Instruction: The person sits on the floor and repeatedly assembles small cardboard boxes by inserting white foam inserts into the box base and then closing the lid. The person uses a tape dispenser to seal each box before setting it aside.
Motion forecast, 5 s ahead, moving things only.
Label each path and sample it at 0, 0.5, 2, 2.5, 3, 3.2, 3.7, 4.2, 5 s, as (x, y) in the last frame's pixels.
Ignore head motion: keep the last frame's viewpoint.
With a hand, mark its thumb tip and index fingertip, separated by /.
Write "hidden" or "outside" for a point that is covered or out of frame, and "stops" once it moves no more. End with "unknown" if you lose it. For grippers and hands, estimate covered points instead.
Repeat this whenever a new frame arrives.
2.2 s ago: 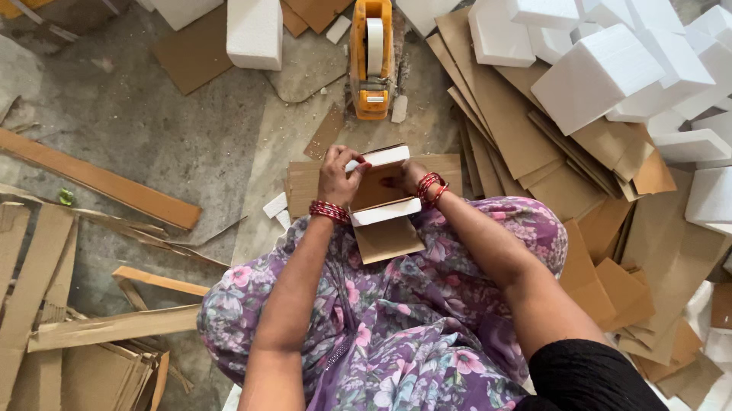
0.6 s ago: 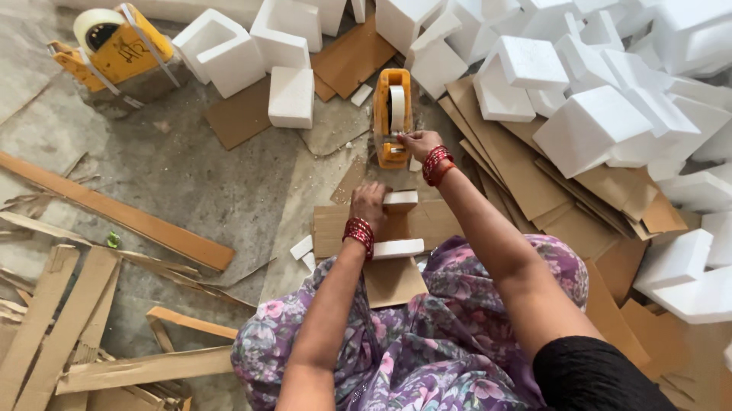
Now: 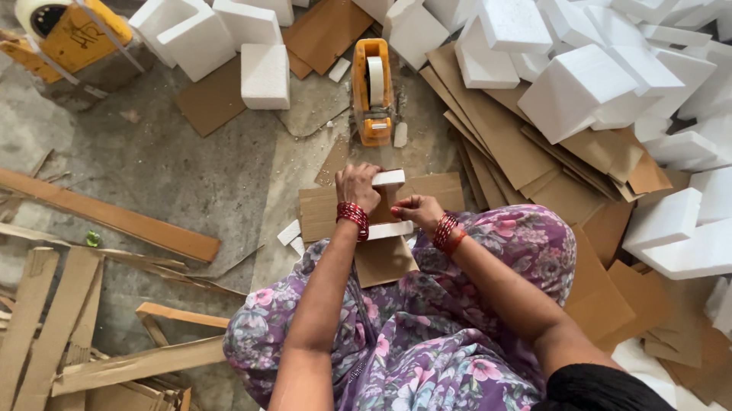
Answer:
left hand: (368, 186)/(380, 170) (368, 184)/(381, 170) (365, 184)/(373, 173) (364, 181)/(369, 175) (339, 186)/(345, 173) (358, 180)/(364, 167) (367, 183)/(371, 163) (357, 189)/(372, 166) (362, 184)/(369, 173)
right hand: (396, 209)/(396, 206) (391, 188)/(403, 180) (392, 164)/(394, 158) (384, 190)/(379, 170) (394, 186)/(378, 155) (377, 123)/(381, 115) (382, 168)/(381, 173) (374, 205)/(379, 213) (391, 155)/(391, 158)

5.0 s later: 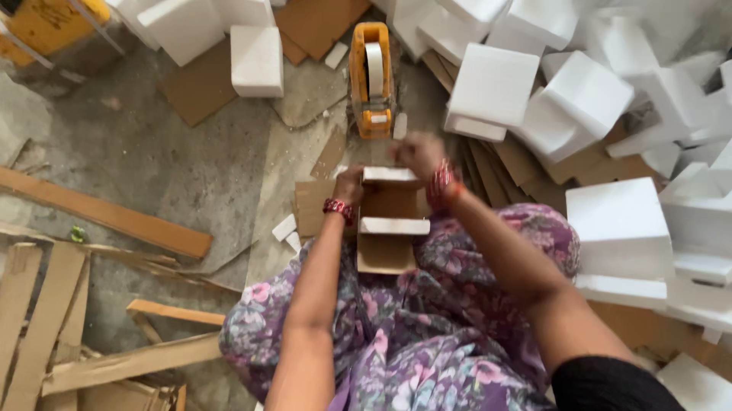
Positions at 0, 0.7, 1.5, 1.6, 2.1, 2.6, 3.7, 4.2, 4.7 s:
white foam insert with cardboard wrap: (391, 205) (396, 204) (396, 205) (394, 205) (396, 203) (399, 199) (395, 193) (381, 201) (381, 187)
left hand: (366, 182)/(373, 170) (377, 183)/(377, 171) (380, 187)/(376, 171) (381, 190)/(374, 174) (384, 192)/(373, 169) (384, 185)/(373, 167) (373, 209)/(337, 204) (353, 193)/(364, 165) (357, 174)/(371, 148)
right hand: (396, 152)/(396, 155) (377, 139)/(379, 136) (372, 148)/(385, 153) (378, 150)/(390, 157) (362, 158)/(365, 161) (410, 169)/(395, 156) (419, 170)/(420, 160) (428, 185)/(433, 180) (396, 166)/(387, 146)

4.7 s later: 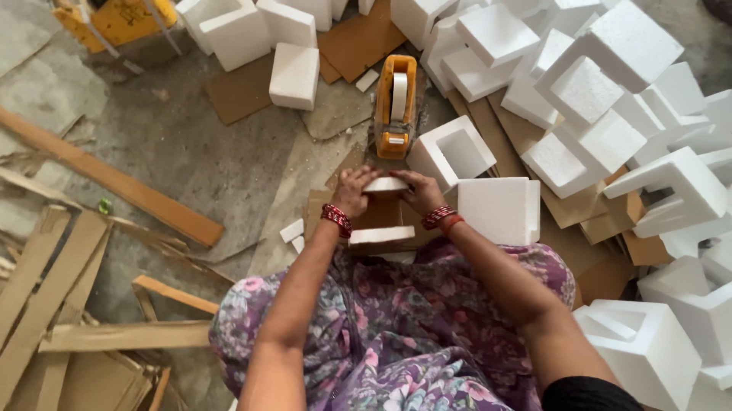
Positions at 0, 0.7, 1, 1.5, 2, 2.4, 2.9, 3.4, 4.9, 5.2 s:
white foam insert with cardboard wrap: (382, 211) (379, 212) (380, 214) (382, 217) (382, 214) (380, 215) (384, 214) (380, 215) (402, 215) (401, 216)
left hand: (362, 195)/(378, 173) (362, 196)/(380, 179) (361, 195)/(381, 180) (361, 197)/(381, 184) (358, 197)/(380, 181) (361, 195)/(380, 180) (361, 195)/(382, 179) (357, 195)/(374, 179) (378, 197)/(391, 179) (377, 200)/(392, 180)
right hand: (399, 194)/(394, 173) (402, 183)/(403, 185) (402, 216)/(401, 215) (402, 209)/(411, 202) (403, 148)/(398, 153) (405, 143)/(397, 150) (396, 163)/(396, 166) (400, 172)/(399, 172) (393, 214)/(392, 216) (390, 219)/(391, 222)

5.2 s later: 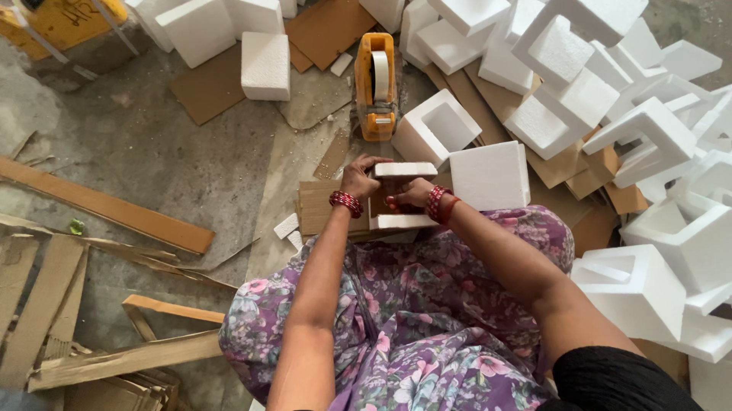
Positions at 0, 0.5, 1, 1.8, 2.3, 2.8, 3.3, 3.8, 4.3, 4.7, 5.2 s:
white foam insert with cardboard wrap: (403, 195) (402, 195) (404, 197) (404, 195) (409, 200) (413, 195) (385, 195) (396, 182) (394, 175) (397, 177) (399, 189)
left hand: (377, 182)/(390, 160) (383, 180)/(379, 161) (389, 186)/(383, 168) (388, 179)/(374, 166) (395, 185)/(385, 166) (391, 186)/(378, 166) (361, 178)/(363, 166) (376, 163)/(379, 145) (372, 165)/(374, 148) (376, 171)/(379, 151) (376, 175)/(380, 156)
right hand: (391, 199)/(392, 202) (399, 184)/(400, 187) (384, 128)/(383, 136) (399, 160)/(401, 155) (392, 163)/(398, 159) (412, 182)/(411, 166) (426, 132)/(421, 135) (398, 120)/(401, 127) (395, 190)/(393, 179) (387, 174)/(387, 169) (391, 117)/(391, 127)

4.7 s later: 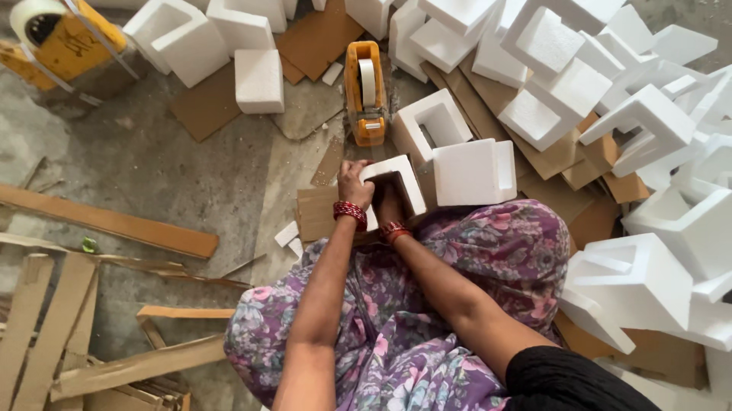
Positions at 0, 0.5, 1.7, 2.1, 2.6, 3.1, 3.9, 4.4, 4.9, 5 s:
white foam insert with cardboard wrap: (389, 190) (390, 202) (395, 239) (395, 244) (398, 236) (414, 261) hidden hidden hidden hidden
white U-shaped foam insert: (474, 172) (474, 172) (474, 172) (474, 172) (474, 172) (474, 172) (494, 180) (493, 152) (428, 204) (431, 201)
brown cardboard strip: (374, 208) (374, 208) (374, 208) (374, 208) (374, 208) (381, 207) (392, 205) (389, 212) (385, 215) (383, 213)
left hand: (366, 185)/(368, 166) (366, 190)/(369, 171) (383, 245)/(382, 233) (388, 251)/(385, 238) (380, 219)/(360, 207) (392, 231)/(375, 206) (339, 214)/(323, 199) (332, 216)/(310, 202) stops
right hand: (379, 187)/(379, 182) (377, 132)/(378, 142) (382, 206)/(367, 189) (385, 212)/(376, 197) (382, 215)/(370, 200) (408, 234)/(393, 207) (486, 197)/(519, 148) (477, 179)/(501, 161) (413, 239)/(416, 220) (419, 234)/(425, 219)

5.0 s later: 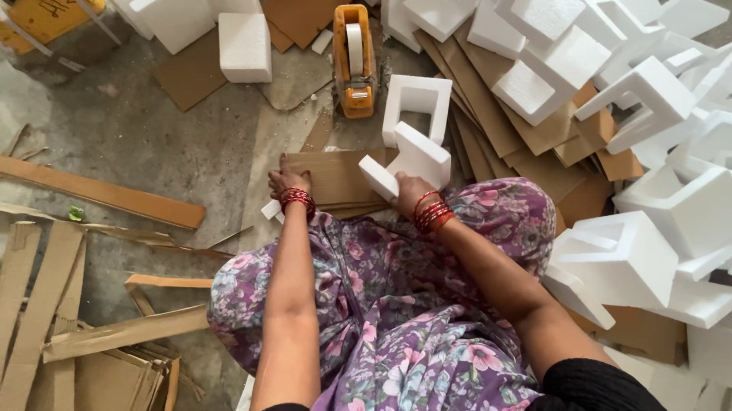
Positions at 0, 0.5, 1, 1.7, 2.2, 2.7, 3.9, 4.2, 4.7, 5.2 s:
white U-shaped foam insert: (406, 164) (420, 166) (374, 176) (372, 174) (370, 180) (364, 171) (355, 199) (355, 191) stops
brown cardboard strip: (359, 177) (364, 181) (380, 176) (385, 173) (398, 169) (375, 174) (349, 166) (352, 162) (363, 153) hidden
left hand: (308, 174)/(285, 159) (307, 167)/(295, 161) (341, 172)/(333, 160) (342, 166)/(333, 156) (354, 165)/(331, 150) (349, 165)/(325, 157) (342, 227)/(362, 169) (343, 215)/(357, 156) stops
right hand: (392, 197)/(399, 182) (383, 176)/(400, 158) (339, 197)/(347, 167) (343, 199)/(348, 176) (430, 148)/(439, 152) (390, 145)/(392, 138) (351, 144)/(365, 154) (356, 151)/(351, 158) (369, 174)/(352, 146) (373, 173)/(350, 148)

